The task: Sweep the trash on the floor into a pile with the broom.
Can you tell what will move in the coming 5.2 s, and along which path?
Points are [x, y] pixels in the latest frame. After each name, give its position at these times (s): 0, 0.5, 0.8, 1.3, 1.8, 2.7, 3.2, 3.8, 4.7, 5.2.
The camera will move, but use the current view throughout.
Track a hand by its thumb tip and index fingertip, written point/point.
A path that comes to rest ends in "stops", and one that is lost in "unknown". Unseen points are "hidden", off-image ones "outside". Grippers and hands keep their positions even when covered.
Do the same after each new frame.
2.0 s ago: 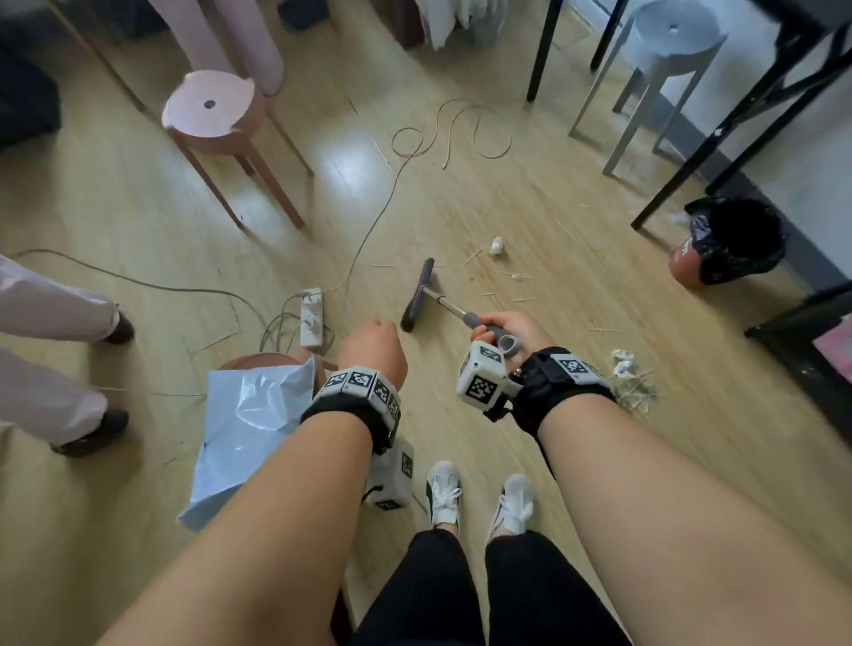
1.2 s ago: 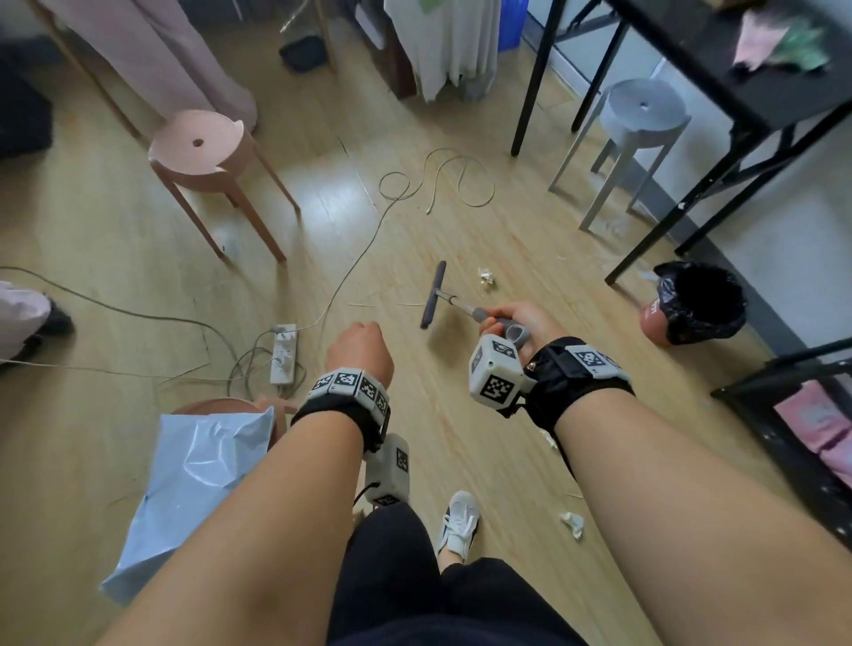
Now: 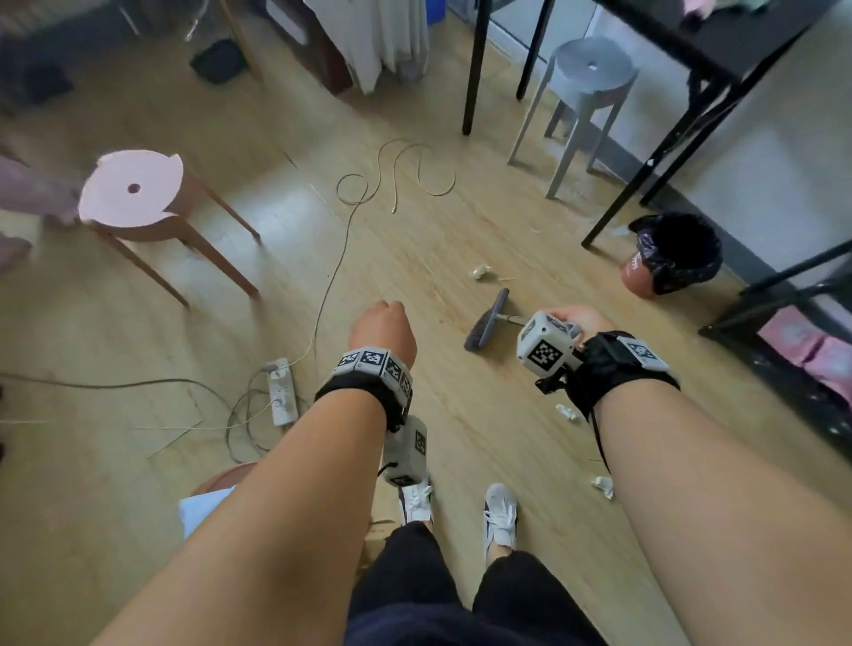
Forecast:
grey broom: [452, 285] [529, 259] [514, 212] [567, 217] [609, 273] [717, 398] [766, 491] outside [818, 540] [768, 531]
crumpled paper and swab trash: [647, 426] [647, 426] [647, 426] [647, 426] [647, 426] [647, 426] [674, 456] [636, 441] stops
left hand: [391, 325]/[395, 312] [427, 298]/[431, 285] [436, 261]/[440, 253] [489, 227]/[491, 220] [543, 228]/[552, 223] [636, 350]/[644, 340] [683, 401]/[691, 389] [747, 458]/[756, 447] [716, 403]/[727, 404] [717, 388]/[729, 393]

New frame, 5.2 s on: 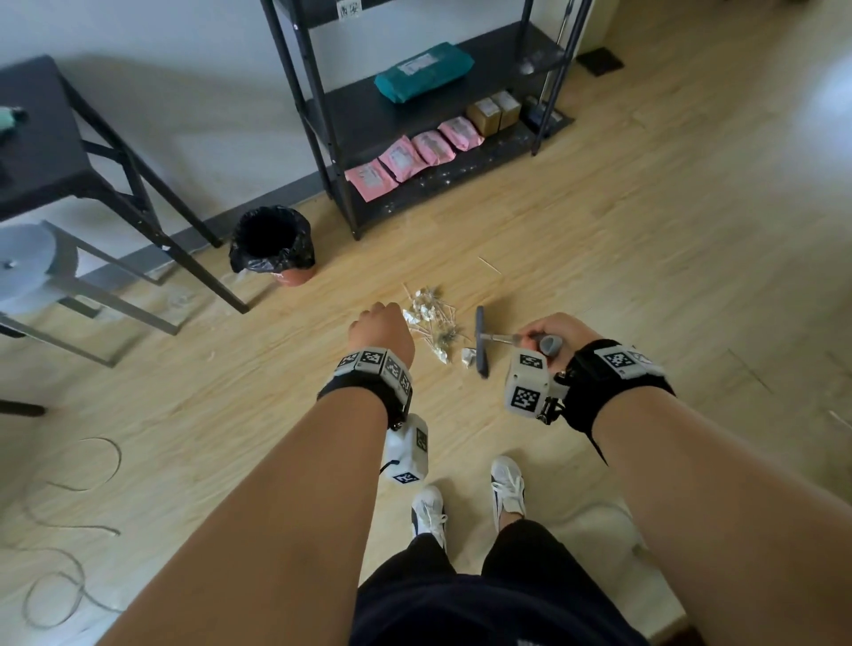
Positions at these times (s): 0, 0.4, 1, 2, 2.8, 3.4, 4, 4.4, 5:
grey broom: [501, 338] [522, 296] [566, 227] [525, 333] [505, 354] [519, 334] [664, 225] [752, 133] outside
left hand: [387, 332]/[394, 316] [398, 316]/[403, 304] [450, 278]/[449, 270] [410, 319]/[421, 304] [393, 354]/[402, 343] [414, 335]/[421, 317] [555, 231]/[553, 228] [643, 140]/[634, 144] [712, 1]/[706, 8]
right hand: [524, 340]/[526, 343] [542, 328]/[545, 329] [572, 259]/[575, 269] [544, 359]/[549, 366] [536, 352]/[523, 348] [539, 366]/[543, 366] [673, 250]/[683, 254] [759, 163]/[766, 163] [810, 13]/[816, 11]

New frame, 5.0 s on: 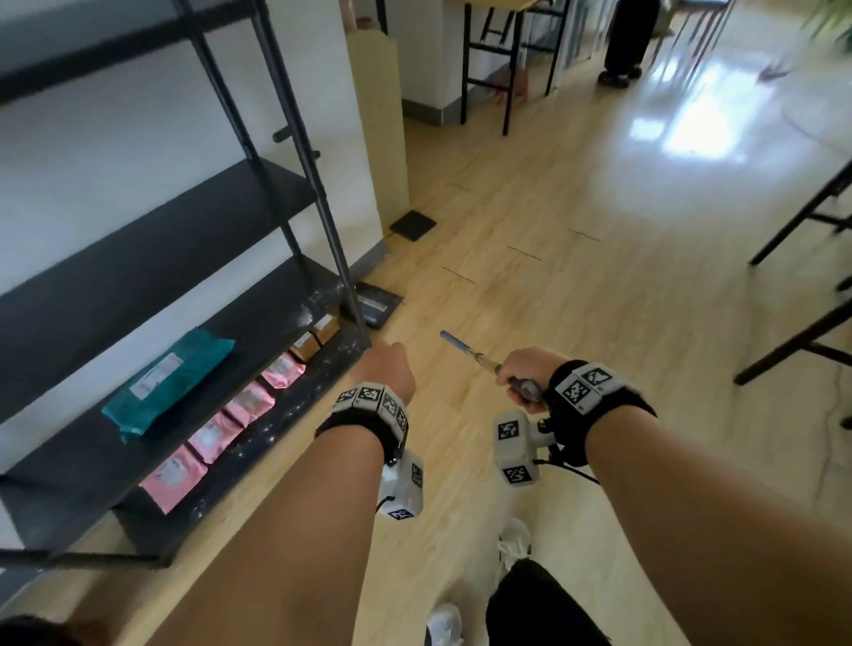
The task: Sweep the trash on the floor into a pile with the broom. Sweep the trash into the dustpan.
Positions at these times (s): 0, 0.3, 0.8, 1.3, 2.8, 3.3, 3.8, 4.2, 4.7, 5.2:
grey broom: [486, 362] [499, 258] [457, 164] [421, 121] hidden [480, 138] [529, 215] [558, 329] [481, 496] outside
long-handled grey dustpan: [371, 301] [371, 301] [371, 301] [371, 301] [414, 153] [495, 179] [560, 261] [615, 389] [575, 565] outside
left hand: [394, 365]/[398, 357] [420, 270]/[420, 275] [401, 197]/[400, 198] [366, 148]/[365, 155] [369, 124]/[361, 126] [444, 162]/[436, 166] [504, 264]/[502, 272] [575, 411]/[577, 440] outside outside
right hand: [504, 382]/[507, 390] [516, 272]/[520, 276] [470, 173]/[475, 171] [430, 120]/[434, 116] unknown

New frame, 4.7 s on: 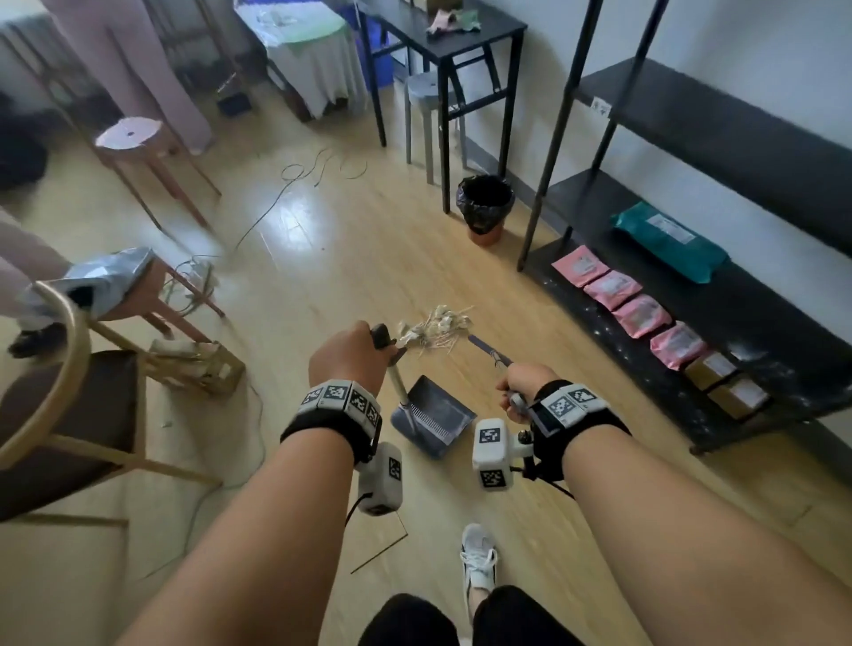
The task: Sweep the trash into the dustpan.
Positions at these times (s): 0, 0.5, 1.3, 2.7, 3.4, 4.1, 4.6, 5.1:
grey broom: [501, 360] [388, 305] [382, 256] [294, 255] [336, 229] [303, 253] [267, 270] [320, 284]
long-handled grey dustpan: [429, 413] [379, 384] [364, 346] [363, 351] [356, 343] [357, 347] [354, 353] [348, 367]
crumpled paper and swab trash: [434, 329] [434, 329] [434, 329] [263, 242] [303, 246] [276, 257] [250, 272] [275, 290]
left hand: [394, 342]/[368, 344] [296, 276]/[275, 277] [292, 214]/[275, 214] [280, 209]/[271, 208] [274, 204]/[263, 205] [271, 208]/[263, 207] [260, 217]/[254, 217] [258, 230]/[252, 229]
right hand: [506, 384]/[502, 387] [396, 324]/[388, 325] [379, 286]/[370, 283] [319, 261]/[308, 261] [341, 253]/[337, 255] [327, 267]/[314, 264] [295, 282]/[284, 282] [329, 305]/[318, 307]

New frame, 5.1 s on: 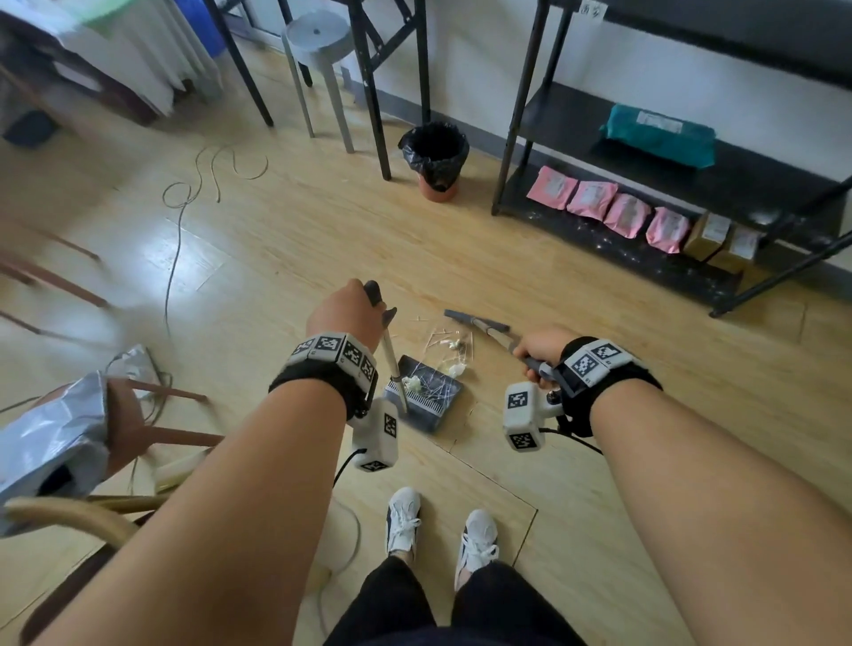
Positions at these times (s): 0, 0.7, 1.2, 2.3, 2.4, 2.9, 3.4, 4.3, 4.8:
grey broom: [498, 336] [486, 398] [478, 403] [442, 421] [447, 406] [413, 331] [393, 323] [450, 372] [455, 409]
long-handled grey dustpan: [421, 392] [425, 411] [402, 443] [377, 453] [374, 449] [365, 403] [356, 384] [375, 427] [375, 445]
crumpled paper and swab trash: [437, 366] [426, 398] [393, 405] stops
left hand: [378, 302]/[359, 304] [381, 320]/[363, 322] [359, 339]/[339, 339] [319, 353]/[304, 357] [312, 349]/[295, 356] [298, 326]/[280, 335] [294, 312]/[277, 322] [324, 343]/[306, 347] [315, 361]/[296, 364]
right hand: [524, 356]/[521, 366] [528, 401]/[532, 407] [515, 405]/[533, 424] [482, 418]/[489, 424] [481, 405]/[487, 410] [448, 354]/[450, 358] [427, 341]/[434, 346] [497, 377]/[500, 383] [492, 419]/[498, 429]

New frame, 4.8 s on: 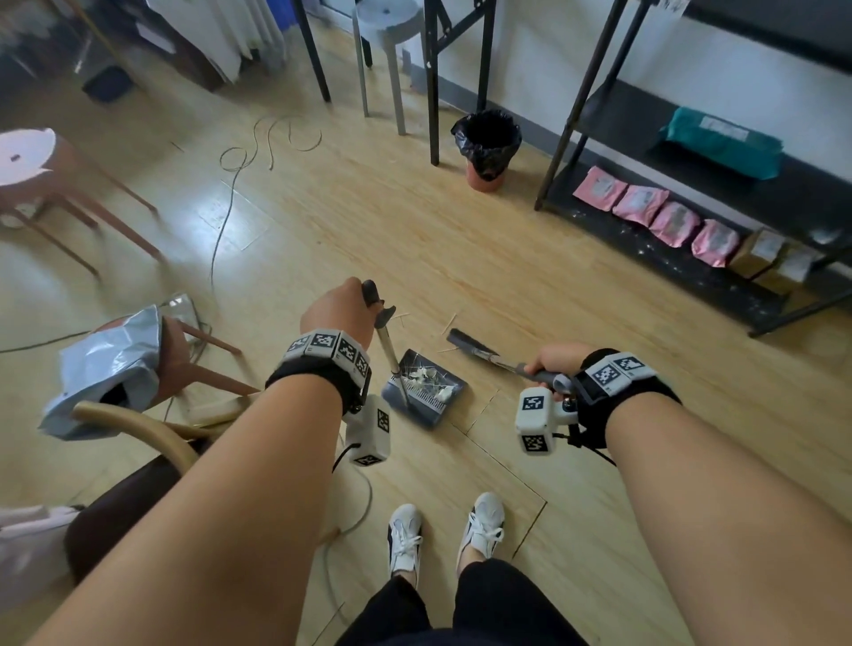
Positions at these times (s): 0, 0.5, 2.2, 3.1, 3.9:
grey broom: [501, 362] [480, 373] [463, 355] [403, 295] [402, 384]
long-handled grey dustpan: [421, 386] [416, 397] [389, 400] [349, 346] [341, 397]
crumpled paper and swab trash: [429, 382] [429, 382] [429, 382] [389, 376] [395, 390]
left hand: [375, 300]/[357, 302] [370, 309]/[354, 314] [345, 303]/[326, 305] [299, 282]/[278, 286] [303, 299]/[287, 298]
right hand: [535, 377]/[542, 384] [529, 377]/[532, 379] [510, 354]/[512, 362] [430, 319]/[433, 327] [458, 386]/[468, 388]

